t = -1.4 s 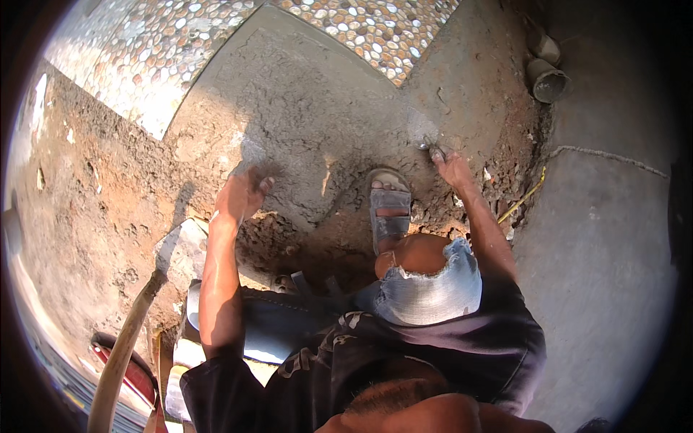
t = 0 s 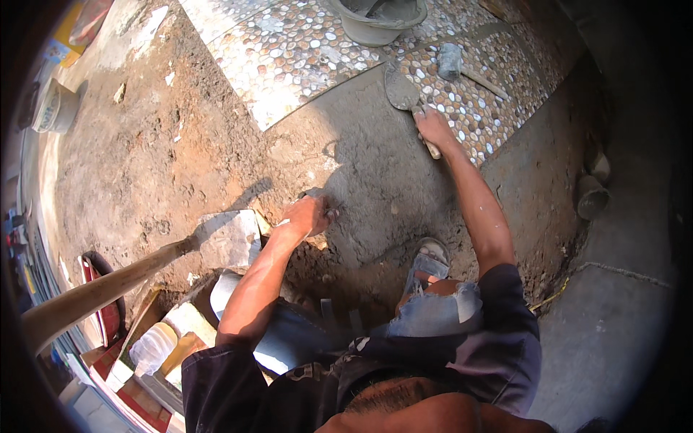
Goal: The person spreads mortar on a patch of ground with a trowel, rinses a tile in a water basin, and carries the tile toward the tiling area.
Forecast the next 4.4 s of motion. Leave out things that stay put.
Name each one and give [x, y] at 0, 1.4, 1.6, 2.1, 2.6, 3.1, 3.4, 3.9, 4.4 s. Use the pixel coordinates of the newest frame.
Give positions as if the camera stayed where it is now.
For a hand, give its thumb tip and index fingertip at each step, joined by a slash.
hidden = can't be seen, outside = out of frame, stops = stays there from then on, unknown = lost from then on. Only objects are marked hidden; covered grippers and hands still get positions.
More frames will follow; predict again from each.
mortar trowel with wooden handle: [406, 100] [360, 116] [397, 108] [433, 156] [429, 150] [449, 198] [422, 167] [402, 215] [435, 186]
left hand: [335, 214]/[327, 205] [343, 213]/[331, 203] [340, 217]/[330, 204] [345, 214]/[329, 204] [343, 214]/[333, 203] [342, 212]/[332, 202] [341, 213]/[331, 203] [343, 193]/[332, 185] [328, 175]/[307, 160]
right hand: [417, 110]/[423, 110] [365, 129]/[367, 131] [396, 118]/[399, 122] [433, 172]/[436, 176] [427, 166]/[432, 168] [446, 216]/[440, 221] [432, 191]/[428, 195] [428, 226]/[429, 213] [445, 218]/[448, 210]

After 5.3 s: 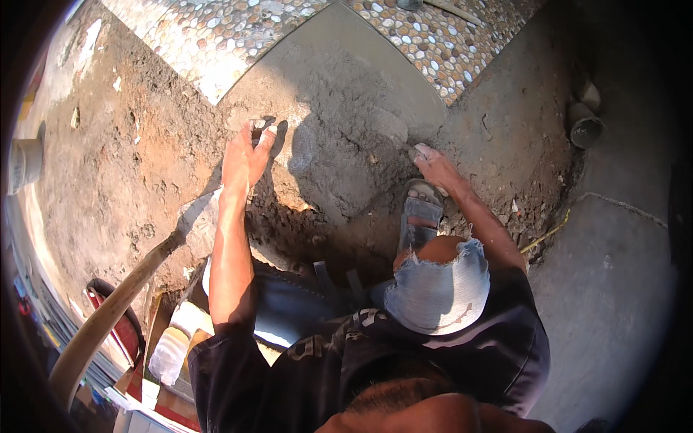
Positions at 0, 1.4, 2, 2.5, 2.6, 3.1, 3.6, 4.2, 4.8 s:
mortar trowel with wooden handle: [392, 131] [400, 149] [372, 160] [347, 172] [342, 170] [366, 201] [357, 201] [358, 205] [380, 146]
right hand: [416, 155]/[418, 146] [424, 181]/[422, 170] [398, 182]/[399, 169] [382, 194]/[381, 181] [373, 200]/[373, 182] [391, 184]/[387, 175] [396, 197]/[397, 191] [392, 215]/[395, 207] [414, 161]/[413, 151]

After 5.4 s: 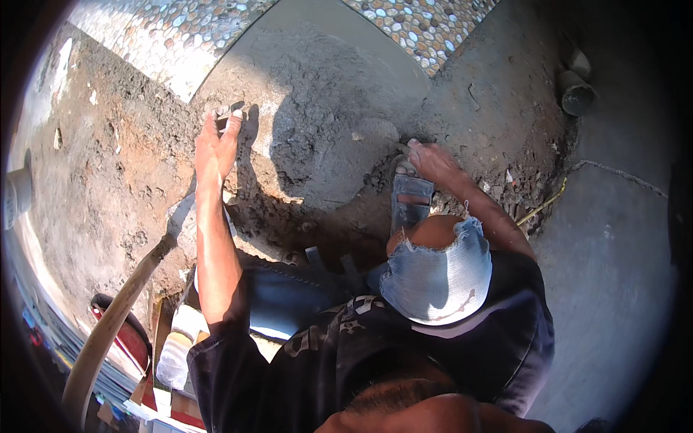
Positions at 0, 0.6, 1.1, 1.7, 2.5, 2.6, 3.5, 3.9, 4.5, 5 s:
mortar trowel with wooden handle: [381, 136] [367, 69] [332, 91] [339, 88] [338, 85] [343, 74] [297, 89] [307, 116] [310, 49] [285, 81]
left hand: [239, 111]/[209, 113] [228, 114]/[201, 116] [209, 112]/[192, 112] [196, 115]/[186, 112] [195, 117]/[181, 116] [194, 114]/[184, 113] [193, 114]/[182, 112] [187, 116]/[179, 116] stops
right hand: [412, 156]/[414, 150] [389, 90]/[392, 87] [356, 105]/[360, 100] [357, 97]/[362, 94] [361, 94]/[367, 93] [366, 92]/[371, 95] [328, 97]/[329, 90] [340, 131]/[346, 124] [334, 64]/[338, 66] [311, 91]/[316, 87]

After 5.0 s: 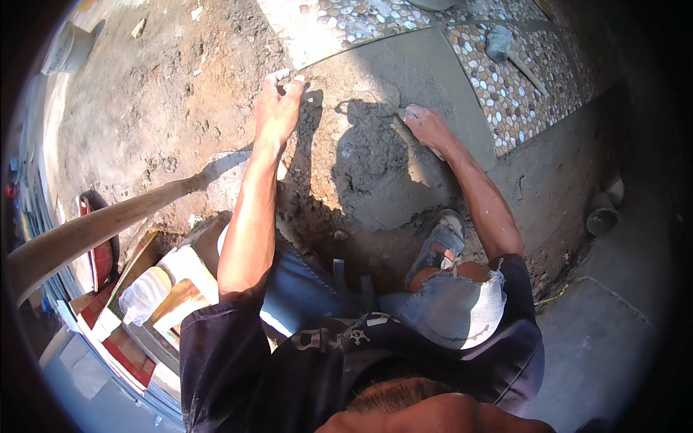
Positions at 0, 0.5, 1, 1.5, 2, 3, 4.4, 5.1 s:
mortar trowel with wooden handle: [386, 100] [410, 118] [415, 122] [414, 138] [400, 137] [352, 89] [377, 99] [357, 97]
left hand: [300, 78]/[287, 73] [293, 81]/[280, 74] [298, 80]/[284, 75] [307, 81]/[292, 74] [317, 80]/[301, 76] [263, 81]/[253, 76] [276, 77]/[265, 75] [275, 80]/[263, 75]
right hand: [404, 120]/[408, 119] [429, 142]/[432, 143] [430, 145]/[433, 147] [429, 170]/[431, 167] [415, 167]/[418, 156] [389, 90]/[392, 79] [392, 106]/[397, 111] [383, 100]/[384, 88]

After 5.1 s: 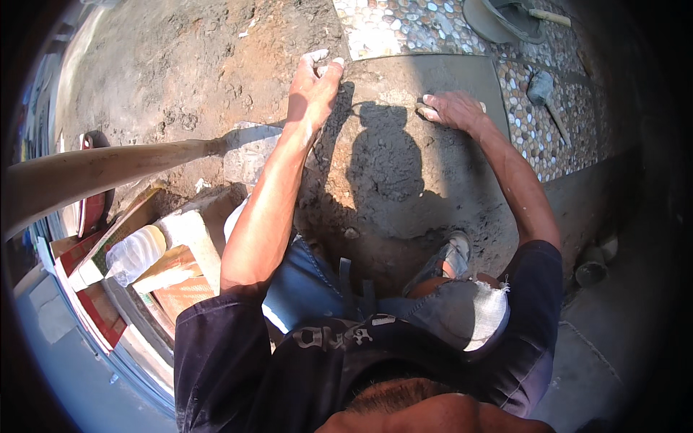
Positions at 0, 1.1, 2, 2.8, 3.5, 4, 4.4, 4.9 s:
mortar trowel with wooden handle: [401, 103] [410, 198] [460, 106] [427, 100] [433, 101] [447, 94] [445, 101] [455, 109]
left hand: [338, 64]/[322, 55] [354, 66]/[343, 59] [369, 70]/[356, 60] [353, 68]/[340, 60] [359, 72]/[346, 62] [353, 70]/[339, 61] [347, 66]/[333, 58] [355, 67]/[340, 58]
right hand: [426, 113]/[428, 101] [441, 210]/[447, 200] [460, 119]/[462, 122] [447, 111]/[450, 111] [451, 113]/[454, 116] [454, 112]/[457, 113] [456, 119]/[462, 120] [473, 124]/[482, 128]

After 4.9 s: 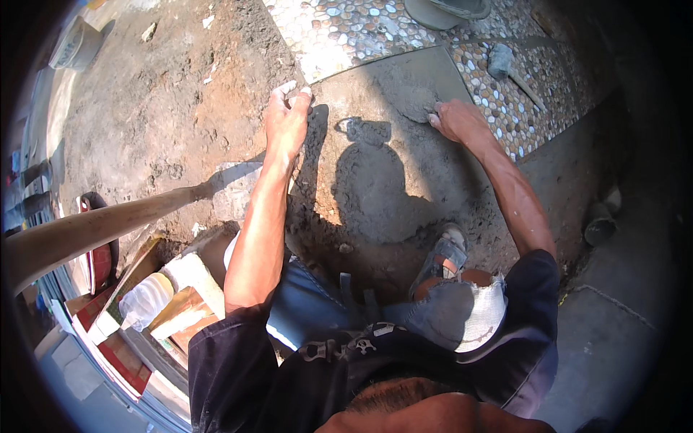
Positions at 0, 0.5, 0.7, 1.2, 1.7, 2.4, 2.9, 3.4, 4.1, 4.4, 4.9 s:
mortar trowel with wooden handle: [416, 106] [417, 101] [390, 102] [394, 99] [368, 122] [360, 123] [359, 135] [352, 134] [357, 100] [347, 120] [336, 118]
left hand: [306, 91]/[294, 86] [296, 87]/[282, 82] [288, 86]/[274, 81] [292, 88]/[279, 84] [301, 86]/[290, 82] [294, 85]/[284, 81] [292, 85]/[281, 80] [275, 85]/[266, 82] [273, 85]/[264, 82] [281, 85]/[271, 82] [281, 85]/[273, 82]
right hand: [437, 116]/[447, 117] [441, 111]/[451, 108] [414, 117]/[420, 119] [420, 108]/[424, 102] [377, 133]/[382, 133] [364, 120]/[363, 134] [383, 142]/[389, 142] [384, 138]/[391, 131] [378, 108]/[389, 105] [373, 127]/[380, 127] [356, 130]/[360, 129]

